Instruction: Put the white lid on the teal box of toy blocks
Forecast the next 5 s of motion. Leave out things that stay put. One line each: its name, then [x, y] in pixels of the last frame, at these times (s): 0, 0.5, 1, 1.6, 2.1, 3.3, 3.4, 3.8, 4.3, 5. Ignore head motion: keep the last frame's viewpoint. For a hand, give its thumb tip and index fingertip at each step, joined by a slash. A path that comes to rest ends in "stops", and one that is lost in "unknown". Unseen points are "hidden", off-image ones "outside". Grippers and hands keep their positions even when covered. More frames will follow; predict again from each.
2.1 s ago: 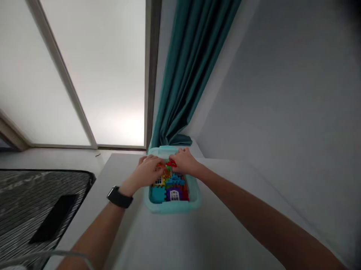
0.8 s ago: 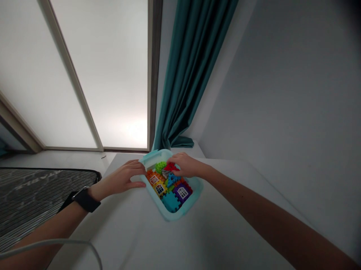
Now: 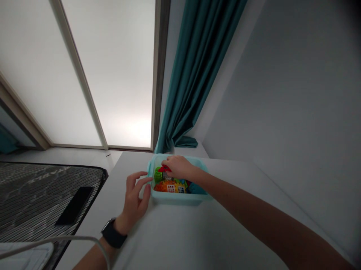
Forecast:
white lid with teal handle: [24, 256] [24, 256] [24, 256] [24, 256] [24, 256] outside outside outside [54, 176] [181, 142]
left hand: [147, 186]/[152, 181] [145, 184]/[147, 171] [146, 180]/[149, 166] unknown
right hand: [166, 172]/[165, 168] [174, 168]/[171, 164] [214, 175]/[206, 165] [212, 176]/[205, 164] [208, 191]/[207, 176] outside [30, 269]/outside [43, 252]/[11, 263] [102, 212]/[79, 203] [201, 162]/[194, 163]

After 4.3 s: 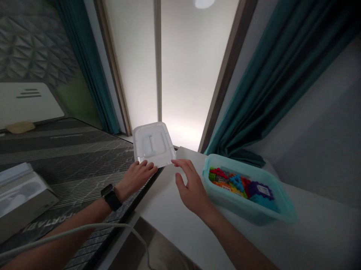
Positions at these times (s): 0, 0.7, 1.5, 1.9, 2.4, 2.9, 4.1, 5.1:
teal box of toy blocks: [245, 190] [245, 190] [245, 190] [245, 190] [245, 190] [240, 201] stops
white lid with teal handle: [153, 145] [259, 141] [262, 158] [253, 178] [252, 179] stops
left hand: [150, 173]/[154, 172] [238, 178]/[242, 180] [216, 137]/[216, 136] [210, 165]/[208, 155] [206, 162]/[208, 158] [209, 172]/[211, 159] [212, 172]/[210, 157] [209, 172]/[210, 164]
right hand: [179, 175]/[170, 161] [282, 170]/[269, 171] [308, 191]/[289, 179] [301, 213]/[284, 196] [301, 203]/[288, 196] [290, 194]/[280, 182] [274, 216]/[276, 191] [301, 206]/[277, 192]

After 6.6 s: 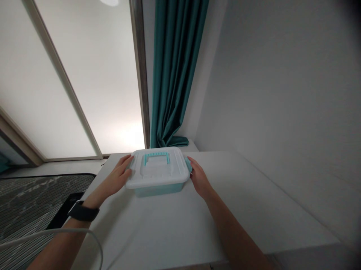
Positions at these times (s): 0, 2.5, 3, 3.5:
teal box of toy blocks: [159, 184] [156, 164] [157, 167] [157, 174]
white lid with teal handle: [158, 166] [155, 151] [156, 153] [156, 158]
left hand: [130, 168]/[135, 157] [134, 157]/[134, 152] [135, 146]/[137, 144] [139, 184]/[137, 171]
right hand: [189, 163]/[185, 157] [176, 146]/[176, 145] [167, 167]/[165, 158] [170, 147]/[170, 143]

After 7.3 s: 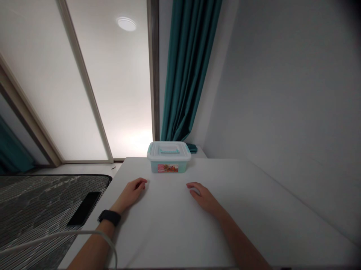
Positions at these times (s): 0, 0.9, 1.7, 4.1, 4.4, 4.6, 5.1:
teal box of toy blocks: [169, 164] [169, 163] [167, 162] [178, 162] [173, 165] [172, 158] [176, 144]
white lid with teal handle: [169, 151] [169, 151] [167, 158] [178, 150] [172, 154] [172, 155] [177, 159]
left hand: [144, 184]/[147, 184] [145, 151]/[149, 158] [142, 156]/[144, 164] [158, 172]/[147, 153] [149, 163]/[144, 156] stops
right hand: [192, 192]/[187, 187] [190, 153]/[188, 154] [189, 158]/[190, 154] [201, 163]/[206, 151] unknown

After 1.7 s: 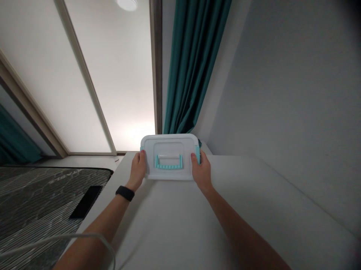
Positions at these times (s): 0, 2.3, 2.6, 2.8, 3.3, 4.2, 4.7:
teal box of toy blocks: [170, 160] [181, 162] [175, 165] [174, 157] [179, 142] [173, 163] [173, 161]
white lid with teal handle: [170, 157] [182, 149] [175, 153] [175, 154] [181, 159] [173, 161] [173, 158]
left hand: [142, 154]/[144, 162] [159, 174]/[147, 152] [150, 163]/[144, 154] [152, 165]/[145, 151] [152, 164]/[147, 153] [148, 161]/[150, 162] [145, 157]/[150, 162]
right hand: [195, 158]/[195, 153] [208, 164]/[214, 150] unknown

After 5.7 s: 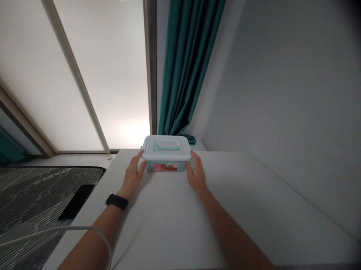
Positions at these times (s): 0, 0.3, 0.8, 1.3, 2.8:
white lid with teal handle: [166, 147] [166, 147] [167, 146] [167, 147] [211, 160]
right hand: [188, 163]/[190, 151] [190, 160]/[188, 151] [170, 143]/[170, 137] [165, 144]/[172, 146] [210, 158]/[210, 153]

